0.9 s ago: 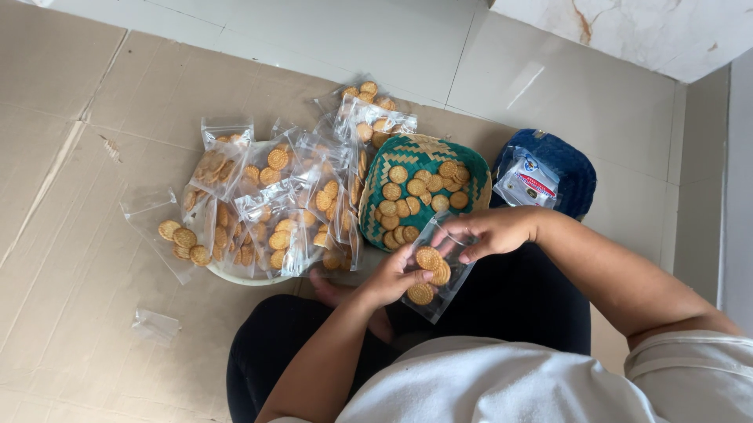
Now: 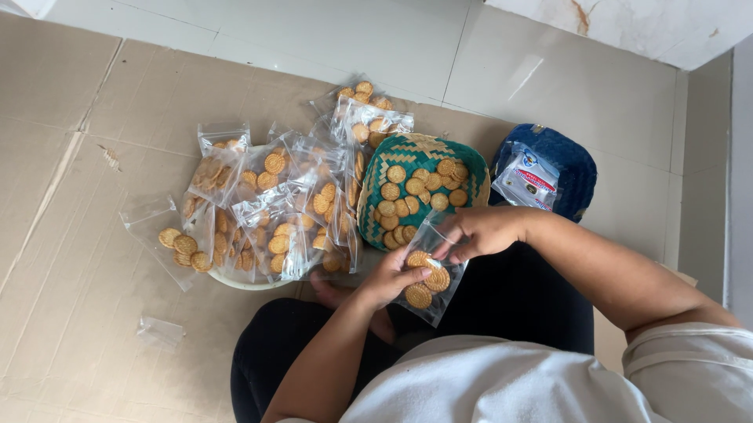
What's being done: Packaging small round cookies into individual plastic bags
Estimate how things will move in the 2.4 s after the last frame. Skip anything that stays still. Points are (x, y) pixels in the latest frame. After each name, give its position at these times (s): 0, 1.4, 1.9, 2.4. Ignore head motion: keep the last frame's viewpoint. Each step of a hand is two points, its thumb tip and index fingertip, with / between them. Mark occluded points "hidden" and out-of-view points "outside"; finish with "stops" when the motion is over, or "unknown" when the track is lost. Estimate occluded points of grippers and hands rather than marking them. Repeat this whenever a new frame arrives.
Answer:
clear plastic bag with cookies: (431, 271) (412, 249) (415, 253) (415, 254)
small round cookie: hidden (438, 201) (441, 205) (432, 240)
left hand: (432, 269)/(430, 253) (415, 265)/(410, 246) (415, 266)/(412, 248) (420, 269)/(418, 247)
right hand: (453, 262)/(436, 259) (444, 204)/(444, 202) (444, 204)/(450, 192) (436, 252)/(424, 237)

